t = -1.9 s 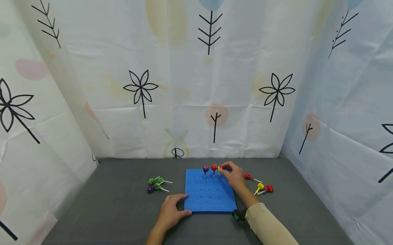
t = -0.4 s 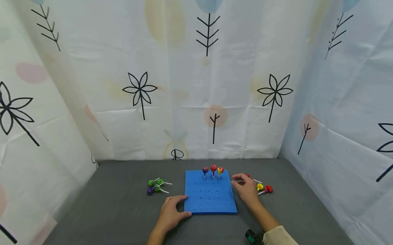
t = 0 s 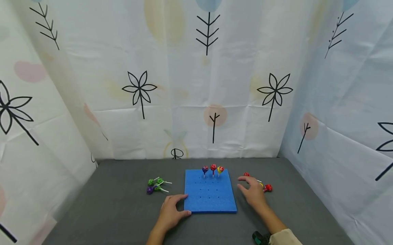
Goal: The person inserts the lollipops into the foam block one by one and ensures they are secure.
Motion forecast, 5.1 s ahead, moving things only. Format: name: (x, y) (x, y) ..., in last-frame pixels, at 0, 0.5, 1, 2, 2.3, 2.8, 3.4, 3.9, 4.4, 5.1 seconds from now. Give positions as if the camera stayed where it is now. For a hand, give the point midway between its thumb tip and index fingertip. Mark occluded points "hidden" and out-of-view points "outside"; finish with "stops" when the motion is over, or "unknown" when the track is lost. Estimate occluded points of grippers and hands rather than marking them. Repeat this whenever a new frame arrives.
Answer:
red lollipop: (268, 188) hidden hidden (269, 187) (269, 187) (268, 187) (268, 185) (264, 181) (255, 177) (242, 178)
right hand: (238, 184) (248, 183) (257, 182) (267, 185) (267, 187) (267, 189) (268, 187) (263, 181) (254, 177) (241, 178)

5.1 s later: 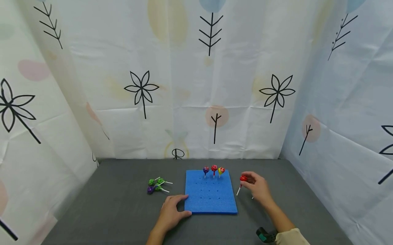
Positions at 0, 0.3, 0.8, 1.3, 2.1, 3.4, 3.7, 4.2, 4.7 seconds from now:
red lollipop: (243, 179) (238, 180) (229, 180) (220, 179) (213, 172) (202, 170) (201, 170) (200, 171) (198, 173)
right hand: (242, 179) (237, 180) (227, 180) (217, 179) (210, 173) (200, 170) (198, 170) (197, 171) (194, 174)

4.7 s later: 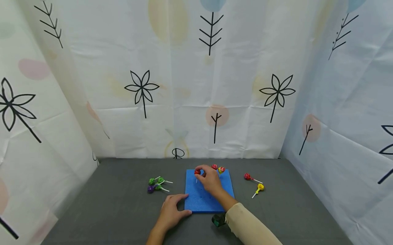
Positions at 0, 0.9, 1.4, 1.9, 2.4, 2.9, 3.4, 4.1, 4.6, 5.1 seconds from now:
right hand: (194, 173) (194, 174) (197, 173) (205, 173) (218, 174) (228, 175) (237, 178) (246, 184) (254, 185) (259, 187)

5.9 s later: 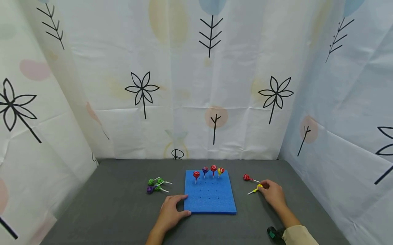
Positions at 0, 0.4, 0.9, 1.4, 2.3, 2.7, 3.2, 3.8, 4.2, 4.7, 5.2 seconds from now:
yellow lollipop: (259, 186) (258, 184) (253, 180) (248, 176) (234, 173) (228, 172) (219, 172) (211, 171) (209, 172) stops
right hand: (260, 188) (259, 185) (253, 180) (248, 176) (233, 173) (226, 173) (217, 173) (209, 172) (206, 172) (205, 173) (204, 175)

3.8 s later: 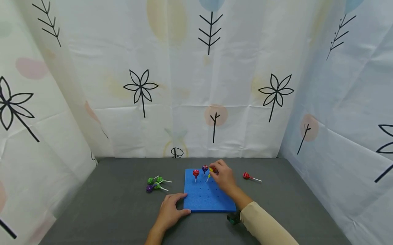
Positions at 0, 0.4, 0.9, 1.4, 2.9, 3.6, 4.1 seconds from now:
right hand: (209, 171) (206, 171) (205, 172) (204, 173) (209, 170) (217, 167) (224, 170)

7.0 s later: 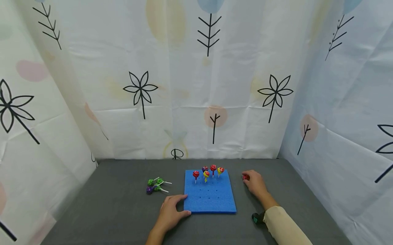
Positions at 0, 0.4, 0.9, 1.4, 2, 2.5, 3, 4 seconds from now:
red lollipop: (245, 177) (244, 178) (244, 174) (241, 174) (240, 174) (238, 172) (235, 172) (220, 170)
right hand: (243, 178) (242, 179) (241, 175) (239, 175) (238, 175) (237, 174) (233, 172) (218, 171)

